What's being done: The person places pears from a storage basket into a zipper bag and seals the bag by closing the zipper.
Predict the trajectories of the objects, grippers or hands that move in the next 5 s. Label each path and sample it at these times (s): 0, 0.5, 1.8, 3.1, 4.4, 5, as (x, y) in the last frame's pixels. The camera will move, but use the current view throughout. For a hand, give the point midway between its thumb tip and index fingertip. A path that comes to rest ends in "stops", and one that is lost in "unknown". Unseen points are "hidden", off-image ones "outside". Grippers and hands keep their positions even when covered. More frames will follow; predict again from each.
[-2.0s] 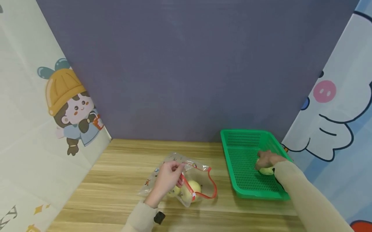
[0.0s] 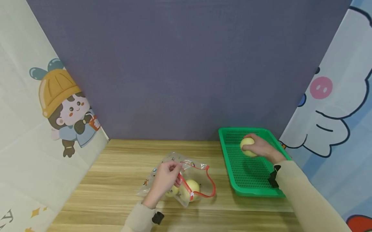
yellow pear: (249, 147) (248, 142) (238, 152) (209, 185) (199, 185) (197, 187)
right hand: (245, 143) (244, 138) (235, 149) (205, 185) (196, 183) (196, 186)

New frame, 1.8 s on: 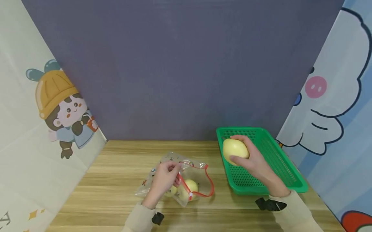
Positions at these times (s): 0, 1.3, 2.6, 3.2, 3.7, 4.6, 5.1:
yellow pear: (235, 151) (207, 184) (197, 184) (196, 186) stops
right hand: (233, 148) (203, 184) (194, 182) (194, 186) (197, 186) (209, 174) (210, 175)

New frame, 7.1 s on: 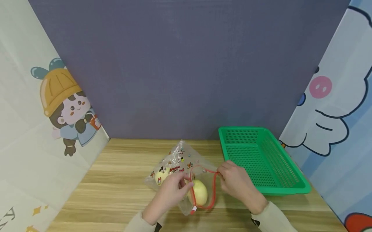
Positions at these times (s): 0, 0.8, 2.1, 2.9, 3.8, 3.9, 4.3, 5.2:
yellow pear: (198, 193) (198, 192) (201, 170) (209, 185) stops
clear bag with red zipper: (183, 177) (185, 178) (192, 165) (195, 168) stops
left hand: (193, 186) (187, 205) (163, 160) (161, 148) stops
right hand: (224, 176) (225, 175) (233, 156) (238, 147) (232, 143) (230, 143) (210, 140) (171, 140)

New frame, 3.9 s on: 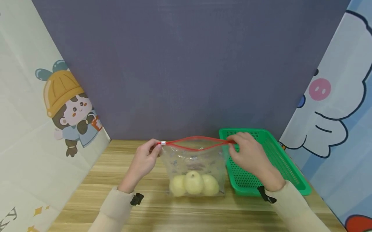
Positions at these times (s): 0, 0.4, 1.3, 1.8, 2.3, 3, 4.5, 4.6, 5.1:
right hand: (230, 144) (211, 140) (172, 141) (164, 143) (163, 146) (167, 148) (179, 148) (179, 147) (182, 148)

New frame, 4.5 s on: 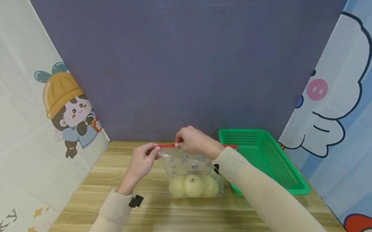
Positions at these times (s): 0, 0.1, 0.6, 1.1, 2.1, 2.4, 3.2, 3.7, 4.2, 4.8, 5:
right hand: (177, 148) (178, 148) (181, 148) (185, 148) (194, 147) (197, 148) (204, 148) (208, 149) (212, 148) (216, 149) (218, 149)

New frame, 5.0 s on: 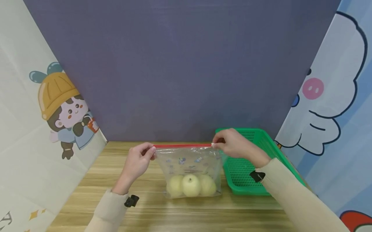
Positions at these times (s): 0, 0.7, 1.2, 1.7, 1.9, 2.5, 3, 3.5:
yellow pear: (208, 186) (208, 186) (208, 186) (208, 186) (208, 186) (208, 185) (204, 167) hidden
clear bag with red zipper: (192, 170) (191, 169) (191, 169) (192, 169) (192, 169) (192, 170) (191, 153) hidden
left hand: (157, 151) (156, 151) (156, 150) (156, 150) (156, 150) (160, 148) (162, 133) unknown
right hand: (215, 148) (221, 147) (225, 147) (230, 147) (231, 147) (227, 146) (225, 132) unknown

